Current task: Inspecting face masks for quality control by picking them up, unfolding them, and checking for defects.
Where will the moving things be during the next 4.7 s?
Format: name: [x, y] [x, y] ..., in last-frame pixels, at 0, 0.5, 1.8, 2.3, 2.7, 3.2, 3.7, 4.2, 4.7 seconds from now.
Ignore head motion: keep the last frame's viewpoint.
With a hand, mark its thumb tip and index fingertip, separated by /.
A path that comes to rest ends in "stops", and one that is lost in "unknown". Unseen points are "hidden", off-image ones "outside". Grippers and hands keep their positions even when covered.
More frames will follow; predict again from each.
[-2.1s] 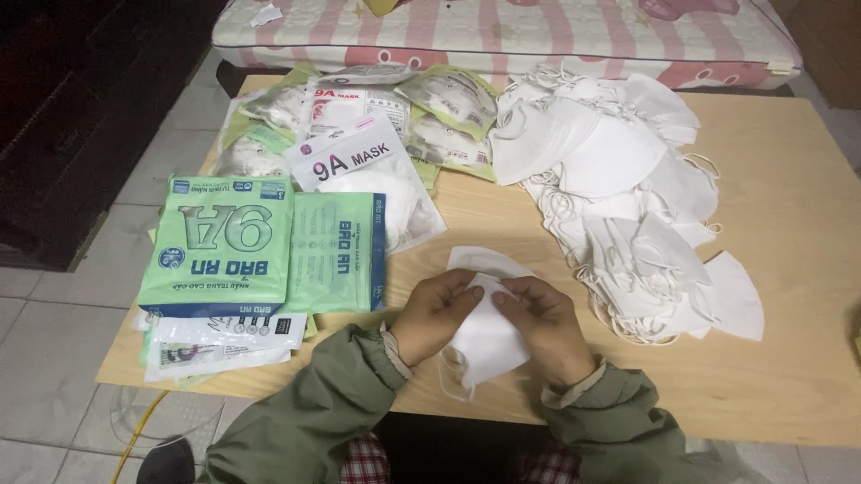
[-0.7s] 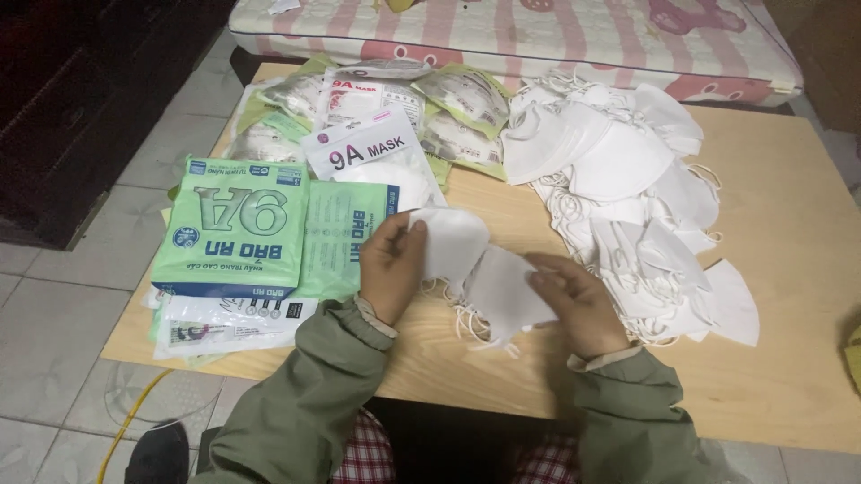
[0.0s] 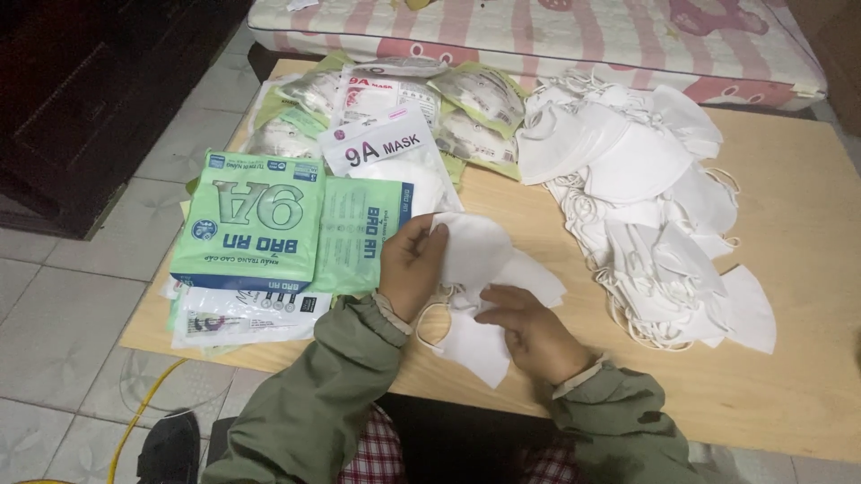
stack of white face masks: [471, 249] [468, 247] [480, 260] [456, 232] [458, 234] [459, 234] [464, 237] [469, 243] [497, 271]
small pile of white face masks: [527, 280] [527, 280] [527, 280] [509, 285] [514, 284] [521, 282] [523, 286] [515, 305] [515, 305]
left hand: [436, 233]/[442, 222] [434, 230]/[440, 221] [450, 236]/[449, 226] [421, 218]/[424, 209] [423, 220]/[428, 211] [427, 220]/[431, 211] [432, 222]/[436, 212] [440, 228]/[446, 219] [474, 253]/[480, 242]
right hand: [514, 326]/[479, 320] [515, 331]/[479, 321] [531, 283]/[530, 276] [530, 295]/[543, 264] [529, 296]/[547, 266] [548, 280]/[555, 263] [546, 280]/[563, 242] [543, 299]/[536, 252] [519, 282]/[518, 269]

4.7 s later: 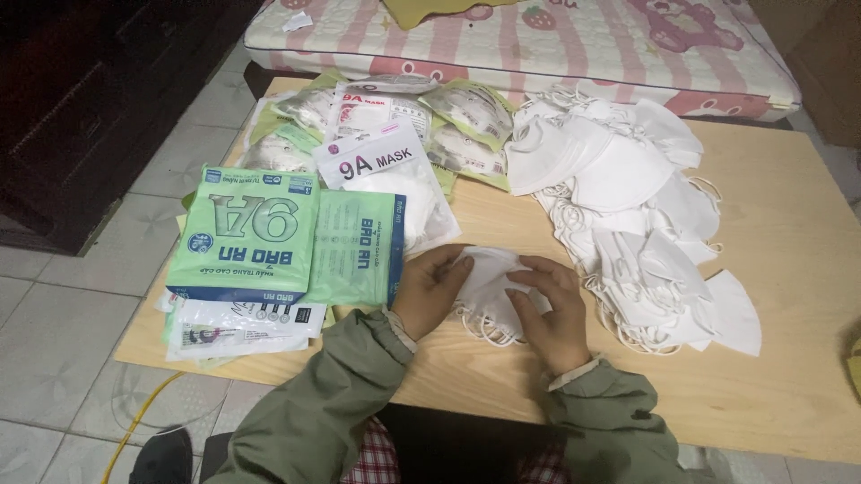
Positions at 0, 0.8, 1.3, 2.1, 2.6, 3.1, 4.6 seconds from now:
stack of white face masks: [488, 280] [500, 298] [464, 254] stops
small pile of white face masks: [500, 320] [500, 320] [500, 320] [511, 297] [509, 298] [512, 298] [514, 305]
left hand: [466, 262]/[471, 252] [498, 302]/[499, 281] [432, 235]/[437, 226] stops
right hand: [510, 290]/[509, 278] [494, 303]/[506, 299] [543, 281]/[551, 271] [527, 306]/[545, 281] [535, 302]/[539, 294] [536, 300]/[546, 277] [537, 298]/[531, 282]

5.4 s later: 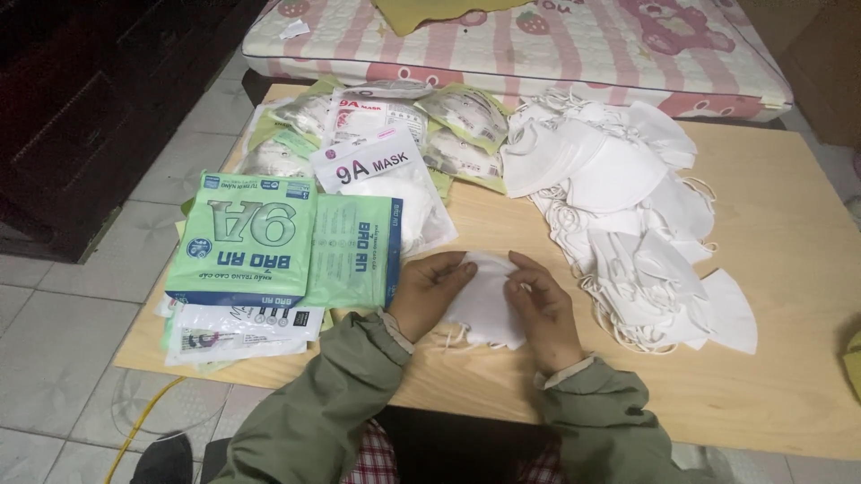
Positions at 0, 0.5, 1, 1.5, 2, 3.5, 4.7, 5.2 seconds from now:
stack of white face masks: [484, 296] [488, 309] [493, 297] [453, 247] [465, 262] [448, 253] [481, 282] [470, 273]
left hand: [469, 267]/[472, 260] [472, 266]/[485, 263] [473, 282]/[487, 270] [440, 251]/[449, 233] [470, 266]/[469, 248] [432, 253]/[445, 237] [499, 302]/[490, 265] [447, 261]/[450, 228]
right hand: [510, 287]/[507, 285] [514, 281]/[514, 279] [530, 276]/[523, 274] [530, 313]/[541, 285] [536, 309]/[510, 297] [521, 310]/[530, 296] [516, 290]/[514, 256] [516, 295]/[526, 271]

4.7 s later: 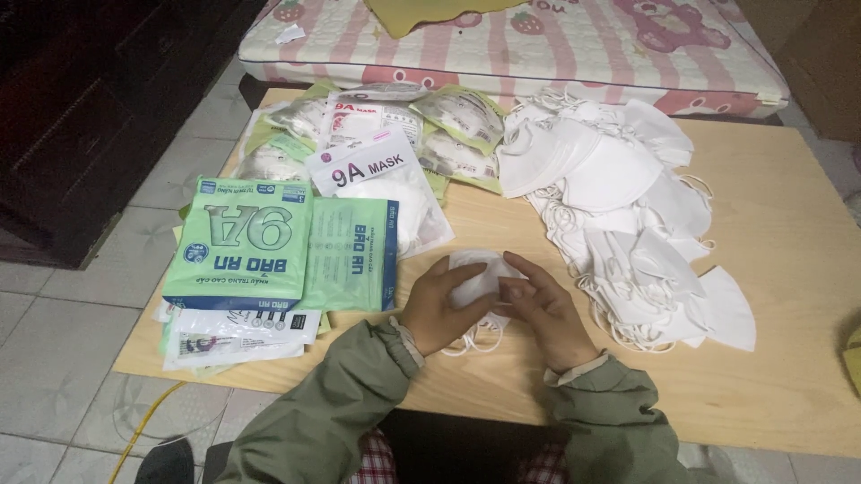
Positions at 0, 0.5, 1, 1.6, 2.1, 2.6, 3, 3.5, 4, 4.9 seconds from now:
stack of white face masks: [478, 282] [467, 274] [453, 266] [456, 268] [480, 287] [472, 285] [473, 283] [463, 278] [460, 272] [476, 294]
small pile of white face masks: hidden hidden [502, 290] [511, 278] hidden hidden hidden [518, 282] [524, 278] [521, 264]
left hand: [495, 301]/[487, 265] [443, 262]/[446, 229] [437, 265]/[450, 254] [442, 265]/[453, 252] [500, 327]/[487, 266] [456, 265]/[463, 262] [452, 265]/[460, 261] [447, 261]/[443, 248] [439, 260]/[444, 218] [476, 288]/[478, 274]
right hand: [513, 290]/[510, 256] [514, 294]/[523, 270] [513, 304]/[526, 271] [531, 276]/[536, 267] [495, 293]/[490, 264] [507, 283]/[516, 261] [505, 299]/[519, 264] [540, 277]/[540, 265] [551, 271]/[565, 239] [522, 275]/[518, 252]

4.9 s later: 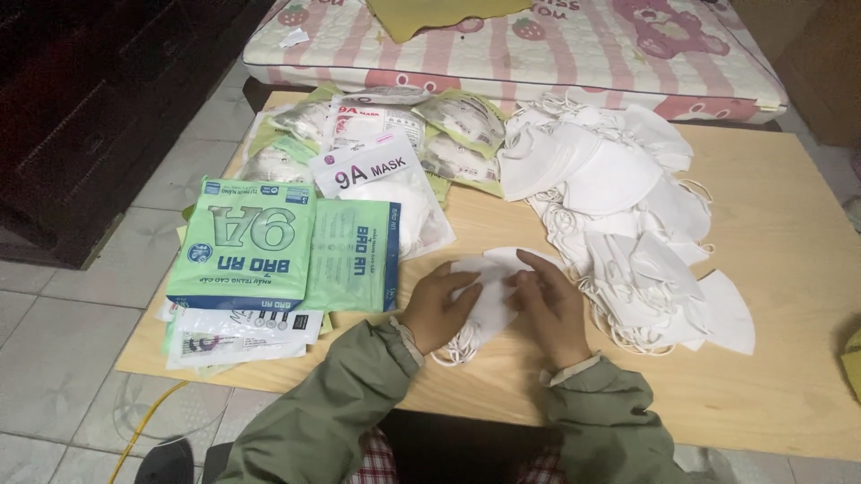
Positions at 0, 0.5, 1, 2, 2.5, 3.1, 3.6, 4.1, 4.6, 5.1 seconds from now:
stack of white face masks: [478, 296] [465, 282] [469, 283] [471, 294] [476, 304] [480, 317] [481, 317] [481, 319] [487, 305] [487, 302]
left hand: [478, 289]/[480, 276] [449, 264]/[452, 259] [448, 265]/[453, 261] [466, 276]/[470, 276] [473, 284]/[477, 282] [477, 293]/[482, 289] [496, 300]/[493, 290] [487, 288]/[490, 290] [476, 277]/[480, 283] [474, 276]/[478, 284]
right hand: [523, 277]/[519, 255] [518, 291]/[546, 255] [532, 285]/[540, 274] [502, 299]/[485, 278] [509, 303]/[491, 280] [497, 297]/[504, 286] [494, 295]/[497, 282] [496, 291]/[489, 278] [586, 279]/[604, 254] [580, 275]/[609, 264]

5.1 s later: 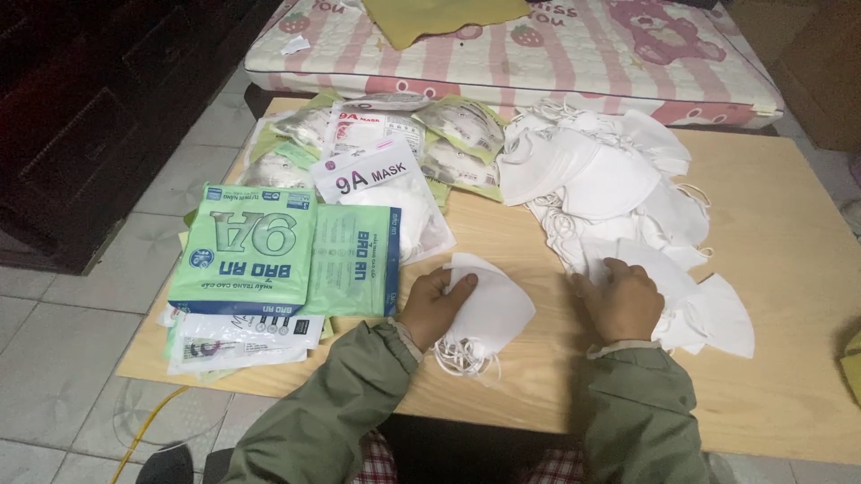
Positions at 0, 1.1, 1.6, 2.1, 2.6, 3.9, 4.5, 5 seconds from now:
stack of white face masks: [487, 304] [476, 301] [473, 295] [475, 286] [483, 290] [155, 218] [182, 231] [210, 244]
small bunch of white face masks: [626, 265] [613, 269] [495, 266] [491, 264] [497, 277] [283, 224] [310, 221] [337, 222]
left hand: [475, 278]/[478, 286] [462, 266]/[454, 259] [451, 264]/[458, 267] [450, 260]/[459, 266] [447, 244]/[465, 253] [107, 245]/[101, 218] [136, 258]/[132, 230] [162, 265]/[160, 238]
right hand: [580, 277]/[609, 265] [589, 291]/[598, 279] [525, 285]/[521, 279] [501, 294]/[502, 290] [516, 277]/[527, 260] [249, 247]/[248, 227] [297, 226]/[295, 207] [332, 243]/[326, 188]

